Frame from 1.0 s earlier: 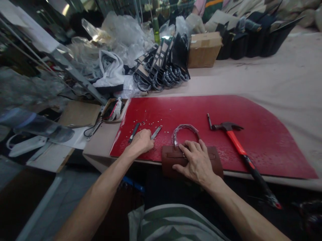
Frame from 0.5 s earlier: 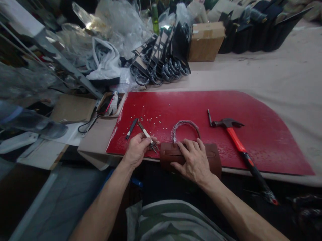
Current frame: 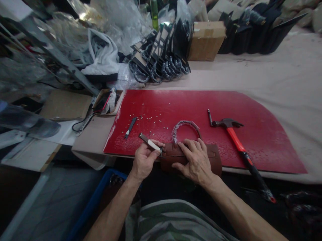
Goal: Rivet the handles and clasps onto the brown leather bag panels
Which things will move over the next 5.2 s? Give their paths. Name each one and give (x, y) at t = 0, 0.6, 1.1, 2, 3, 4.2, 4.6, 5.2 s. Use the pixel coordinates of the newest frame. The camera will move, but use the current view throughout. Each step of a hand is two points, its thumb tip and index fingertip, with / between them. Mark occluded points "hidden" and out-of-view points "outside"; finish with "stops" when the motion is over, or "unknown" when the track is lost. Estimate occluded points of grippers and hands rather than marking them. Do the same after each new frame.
metal pronged punch: (151, 143) (149, 151) (152, 155) (156, 157) (163, 152) (170, 148) stops
red and black claw hammer: (241, 149) (241, 149) (241, 149) (241, 149) (241, 149) (310, 172) (298, 188) (266, 163)
left hand: (160, 149)/(157, 143) (158, 155)/(158, 151) (162, 156)/(161, 152) (164, 157)/(165, 153) (168, 154)/(172, 151) (169, 154)/(175, 149) stops
right hand: (172, 163)/(178, 144) (171, 160)/(175, 144) (170, 161)/(176, 145) (171, 161)/(176, 144) (172, 161)/(176, 145) (290, 180)/(276, 182) (284, 198)/(273, 195) (263, 162)/(260, 173)

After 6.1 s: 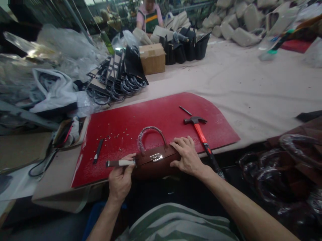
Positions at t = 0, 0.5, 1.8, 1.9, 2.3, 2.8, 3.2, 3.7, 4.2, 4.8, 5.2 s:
metal pronged punch: (122, 163) (155, 151) (150, 141) (151, 135) (150, 129) (150, 133) (159, 157) (162, 160) (162, 166) (161, 165) (163, 158)
left hand: (131, 163)/(133, 160) (162, 153)/(163, 150) (159, 143)/(158, 141) (160, 137)/(158, 137) (158, 128)/(156, 130) (160, 137)/(158, 136) (166, 156)/(167, 151) (168, 158)/(171, 153) (169, 159)/(171, 154) (167, 158)/(170, 154) (168, 155)/(172, 151)
right hand: (171, 163)/(170, 145) (170, 162)/(170, 146) (172, 162)/(170, 146) (172, 162)/(170, 146) (171, 164)/(169, 146) (169, 162)/(168, 146) (170, 161)/(169, 147) (173, 159)/(169, 146) (174, 158)/(169, 147) stops

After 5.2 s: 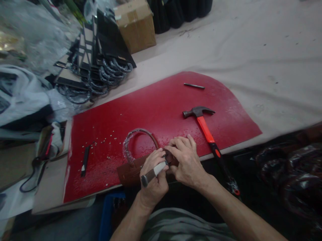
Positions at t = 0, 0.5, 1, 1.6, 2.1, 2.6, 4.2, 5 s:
metal pronged punch: (155, 172) (157, 163) (161, 161) (164, 159) (164, 159) (163, 161) (92, 154) (98, 156)
red and black claw hammer: (211, 143) (211, 143) (212, 144) (242, 141) hidden (232, 207) (200, 143) (200, 143)
brown leather bag panel with handles: (149, 168) (149, 170) (151, 174) (151, 174) (151, 174) (151, 174) (151, 170) (149, 174)
left hand: (162, 165)/(166, 161) (164, 162)/(167, 158) (166, 162)/(170, 158) (167, 162)/(171, 160) (167, 161)/(171, 158) (166, 161)/(170, 159) (101, 154)/(102, 159) (126, 151)/(122, 146)
right hand: (174, 165)/(165, 151) (170, 166)/(164, 150) (207, 150)/(210, 142) (233, 140)/(233, 153) unknown

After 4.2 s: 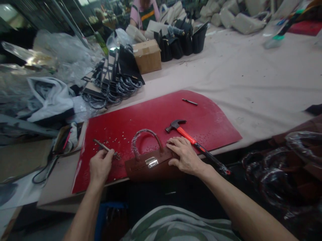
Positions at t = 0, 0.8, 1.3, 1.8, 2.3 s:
left hand: (112, 149)/(111, 155) (135, 146)/(132, 142) (135, 166)/(137, 167) (132, 159)/(132, 163) (139, 148)/(136, 147)
right hand: (169, 161)/(166, 146) (170, 158)/(165, 146) (168, 157)/(169, 154) (168, 149)/(171, 154) (163, 149)/(162, 140)

